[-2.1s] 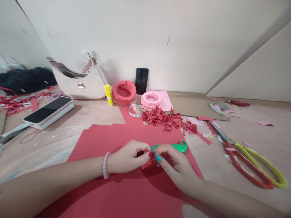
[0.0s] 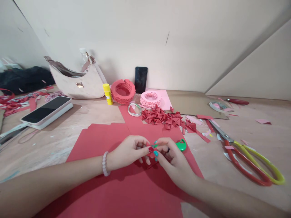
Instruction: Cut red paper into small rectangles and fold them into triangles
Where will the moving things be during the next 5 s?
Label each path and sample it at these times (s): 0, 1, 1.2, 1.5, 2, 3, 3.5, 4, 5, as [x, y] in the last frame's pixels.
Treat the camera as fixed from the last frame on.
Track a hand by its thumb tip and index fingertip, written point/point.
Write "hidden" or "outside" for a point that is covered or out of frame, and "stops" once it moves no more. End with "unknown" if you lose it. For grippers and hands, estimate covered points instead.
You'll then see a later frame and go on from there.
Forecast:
left hand: [154, 149]/[152, 152] [149, 150]/[149, 150] [149, 150]/[149, 151] [149, 146]/[147, 148] [152, 145]/[153, 154] [152, 145]/[149, 153] [153, 148]/[150, 153] [151, 153]/[151, 157] [145, 166]/[155, 175]
right hand: [156, 151]/[155, 147] [155, 150]/[152, 144] [154, 150]/[152, 146] [155, 147]/[154, 148] [160, 150]/[154, 148] [160, 153]/[150, 154] [158, 154]/[152, 152] [156, 155]/[155, 154] [154, 157]/[151, 156]

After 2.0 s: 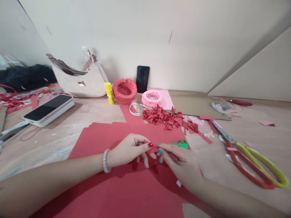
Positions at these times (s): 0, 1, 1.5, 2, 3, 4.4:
small red paper folded into a triangle: [154, 149] [152, 151] [153, 150] [153, 154] [153, 156] [173, 127]
left hand: [154, 145]/[155, 154] [154, 145]/[151, 153] [155, 148]/[152, 153] [153, 154]/[153, 157] [147, 166]/[157, 176] [147, 142]/[153, 144]
right hand: [162, 150]/[156, 149] [162, 153]/[152, 155] [160, 154]/[153, 152] [158, 156]/[157, 155] [156, 157]/[153, 156] [173, 130]/[174, 124]

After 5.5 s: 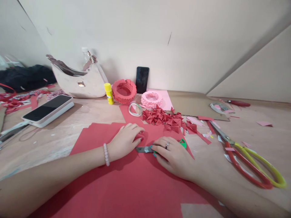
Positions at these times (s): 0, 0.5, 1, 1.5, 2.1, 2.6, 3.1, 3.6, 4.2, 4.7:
red paper rectangle: [145, 133] [147, 132] [150, 135] [155, 148] [162, 158] [157, 158] [157, 150] [155, 152] [154, 149] [156, 151]
left hand: [141, 138]/[145, 134] [140, 124]/[139, 118] [146, 131]/[142, 130] [149, 149]/[154, 139] [153, 158]/[153, 167] [154, 158]/[155, 163] [150, 148]/[150, 151] [151, 149]/[153, 151] [150, 152]/[153, 158] [151, 152]/[150, 161]
right hand: [158, 152]/[151, 150] [159, 150]/[151, 143] [162, 148]/[154, 146] [162, 145]/[159, 141] [159, 148]/[157, 141] [155, 160]/[153, 150] [154, 152]/[153, 155] [156, 148]/[154, 155] [154, 151]/[161, 158] [151, 156]/[151, 164]

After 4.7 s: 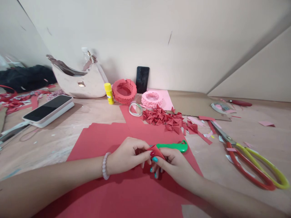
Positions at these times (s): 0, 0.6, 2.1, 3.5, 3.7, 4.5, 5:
red paper rectangle: [156, 152] [157, 152] [165, 170] [153, 142] [154, 151] [154, 159] [160, 168]
left hand: [151, 153]/[151, 162] [152, 155]/[153, 165] [153, 158]/[153, 175] [144, 137]/[137, 150] [146, 141]/[141, 152] [149, 152]/[154, 151] [149, 154]/[152, 154]
right hand: [151, 156]/[152, 164] [152, 156]/[154, 164] [160, 151]/[157, 156] [173, 150]/[174, 157] [167, 149]/[162, 150] [157, 160]/[157, 162] [160, 156]/[156, 154]

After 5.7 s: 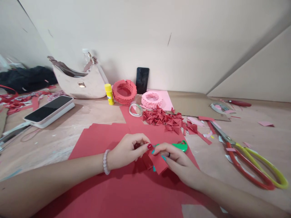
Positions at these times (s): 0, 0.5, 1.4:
left hand: [150, 145]/[149, 149] [150, 153]/[154, 156] [149, 157]/[155, 162]

